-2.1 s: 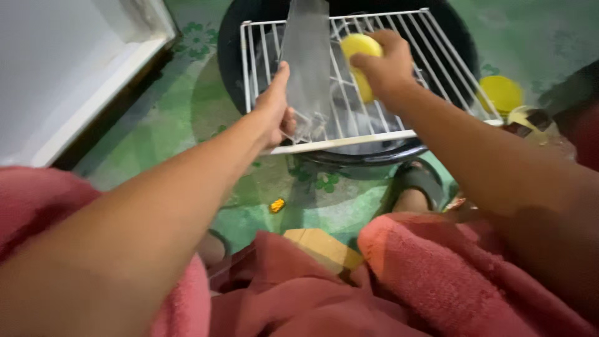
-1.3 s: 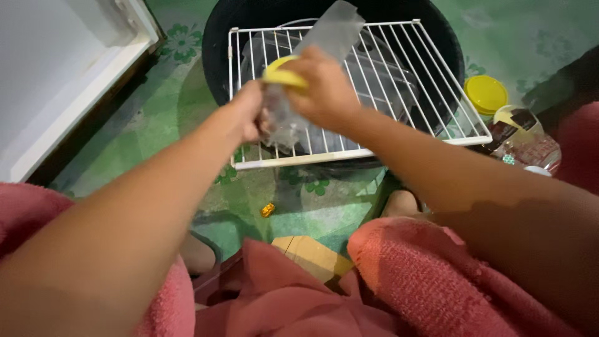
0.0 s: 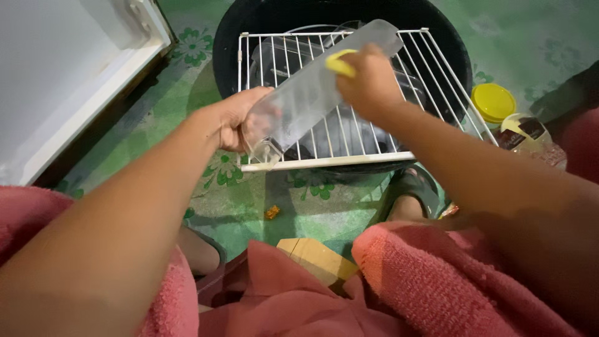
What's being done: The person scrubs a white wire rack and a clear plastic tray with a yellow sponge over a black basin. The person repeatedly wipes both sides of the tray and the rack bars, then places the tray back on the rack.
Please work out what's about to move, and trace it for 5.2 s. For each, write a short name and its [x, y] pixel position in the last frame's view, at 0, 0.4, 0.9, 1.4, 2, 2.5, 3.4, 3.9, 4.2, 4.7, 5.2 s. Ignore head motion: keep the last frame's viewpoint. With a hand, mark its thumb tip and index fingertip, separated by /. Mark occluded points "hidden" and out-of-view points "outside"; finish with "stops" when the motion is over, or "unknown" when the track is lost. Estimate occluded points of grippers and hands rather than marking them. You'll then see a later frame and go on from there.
yellow sponge: [343, 65] [260, 99] [317, 75] [329, 72] [304, 102] [292, 112] [295, 110] [311, 85] [312, 84] [287, 96] [300, 88]
clear plastic tray: [320, 89] [318, 80] [314, 85] [317, 82] [322, 80] stops
left hand: [272, 96]/[277, 118] [244, 74]/[257, 87] [247, 87]/[251, 94] [261, 86]/[263, 97] [259, 88]/[261, 99] [259, 88]/[262, 94] [260, 84]/[262, 95] [263, 84]/[261, 90] [260, 84]/[265, 89] [260, 85]/[265, 93] [259, 86]/[261, 98]
right hand: [340, 76]/[338, 61] [270, 118]/[258, 100] [316, 92]/[317, 78] [332, 82]/[328, 68] [298, 103]/[301, 97] [284, 117]/[290, 107] [288, 113]/[291, 104] [307, 99]/[309, 82] [313, 97]/[313, 77] [293, 114]/[289, 95] [299, 100]/[299, 88]

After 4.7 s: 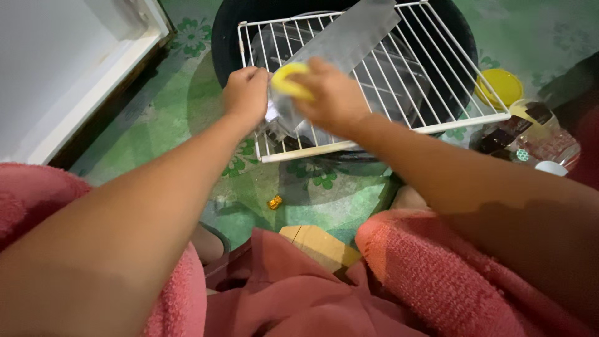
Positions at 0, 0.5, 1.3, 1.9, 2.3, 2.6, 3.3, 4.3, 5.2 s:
yellow sponge: [292, 81] [305, 72] [329, 63] [316, 69] [289, 70] [328, 62] [306, 99] [337, 64] [350, 77]
right hand: [298, 100]/[293, 80] [304, 85]/[304, 73] [324, 77]/[326, 57] [316, 73]/[317, 61] [288, 84]/[289, 69] [325, 63]/[328, 52] [298, 101]/[298, 100] [327, 59]/[334, 54] [337, 84]/[344, 71]

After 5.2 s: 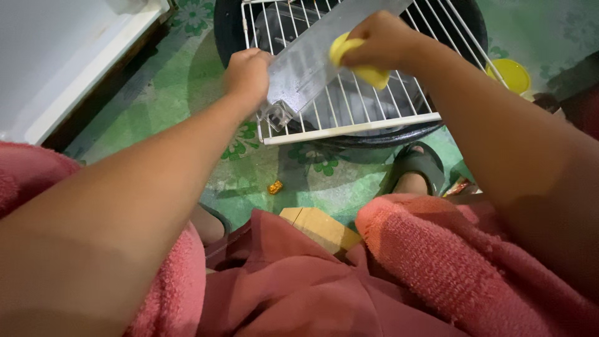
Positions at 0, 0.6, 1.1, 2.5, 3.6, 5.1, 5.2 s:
yellow sponge: [357, 59] [308, 91] [357, 55] [328, 68] [316, 62] [318, 63] [339, 49]
right hand: [343, 65]/[350, 53] [293, 100]/[292, 94] [341, 53]/[348, 46] [316, 70]/[322, 62] [299, 53]/[303, 38] [322, 63]/[316, 49] [339, 51]/[341, 33]

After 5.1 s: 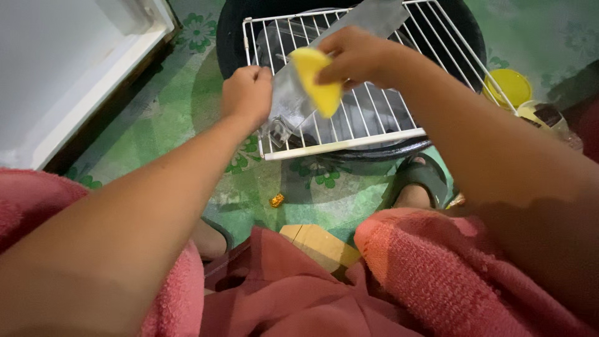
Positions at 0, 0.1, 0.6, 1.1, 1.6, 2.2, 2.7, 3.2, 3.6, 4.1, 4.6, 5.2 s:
yellow sponge: [316, 80] [336, 65] [311, 83] [350, 55] [317, 74] [347, 62] [355, 54] [309, 71] [366, 50] [324, 62] [326, 61] [362, 55]
left hand: [267, 66]/[266, 78] [271, 65]/[267, 84] [287, 78]/[273, 92] [314, 98]/[279, 87] [319, 95]/[286, 69] [318, 93]/[281, 63] [318, 92]/[282, 66] [325, 90]/[283, 61] [316, 90]/[279, 60] [318, 90]/[282, 71] [328, 114]/[279, 66] [324, 111]/[283, 64]
right hand: [320, 80]/[314, 65] [336, 67]/[338, 50] [304, 79]/[305, 62] [352, 57]/[359, 30] [315, 69]/[314, 58] [340, 57]/[351, 38] [350, 49]/[356, 34] [301, 69]/[306, 59] [360, 44]/[370, 33] [318, 57]/[321, 39] [320, 59]/[325, 44] [362, 51]/[369, 37]

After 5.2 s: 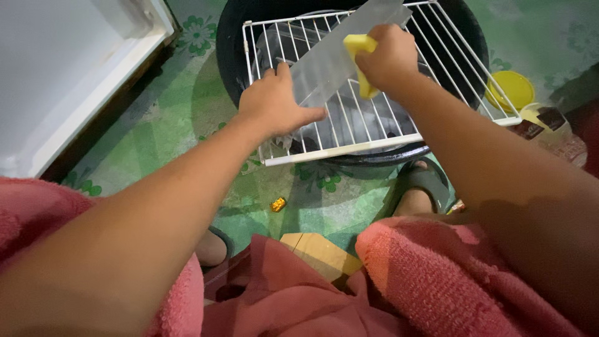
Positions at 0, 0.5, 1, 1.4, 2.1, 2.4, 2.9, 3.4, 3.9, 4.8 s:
yellow sponge: [361, 61] [337, 64] [373, 73] [338, 43] [388, 32] [370, 58] [320, 83] [344, 79] [357, 72] [326, 94]
clear plastic tray: [331, 68] [332, 67] [332, 67] [332, 73] [347, 88] [344, 92] [335, 100] [339, 100] [340, 95] [345, 96]
left hand: [323, 118]/[281, 72] [322, 119]/[281, 75] [321, 116]/[296, 62] [316, 119]/[296, 68] [303, 95]/[305, 100] [294, 114]/[299, 113] [300, 122]/[295, 107] [301, 123]/[298, 109] [303, 120]/[298, 115] [304, 121]/[301, 114]
right hand: [361, 58]/[369, 44] [335, 60]/[344, 55] [371, 69]/[389, 55] [338, 40]/[350, 19] [385, 31]/[402, 9] [369, 61]/[378, 35] [327, 104]/[326, 78] [351, 91]/[346, 67] [359, 85]/[358, 60] [323, 102]/[324, 82]

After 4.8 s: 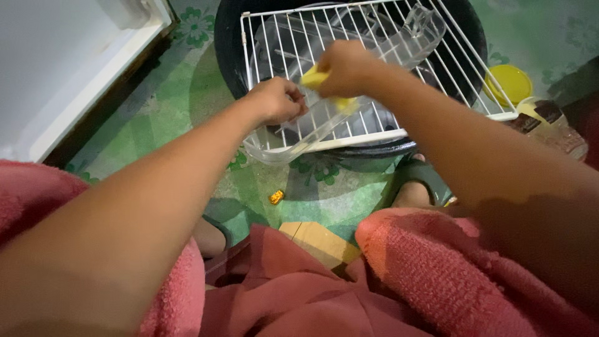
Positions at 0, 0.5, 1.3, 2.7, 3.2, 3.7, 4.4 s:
yellow sponge: [325, 86] [348, 63] [332, 67] [357, 17] [362, 22] [309, 39] [323, 67]
clear plastic tray: [343, 88] [344, 88] [340, 89] [335, 56] [335, 64] [331, 64] [349, 87]
left hand: [303, 112]/[300, 106] [306, 110]/[299, 112] [303, 110]/[298, 109] [289, 62]/[292, 60] [295, 68]/[292, 69] [295, 70]/[295, 69] [296, 95]/[294, 90]
right hand: [322, 94]/[323, 74] [351, 77]/[351, 58] [339, 78]/[336, 60] [355, 35]/[361, 4] [361, 47]/[365, 17] [320, 68]/[314, 42] [334, 94]/[327, 72]

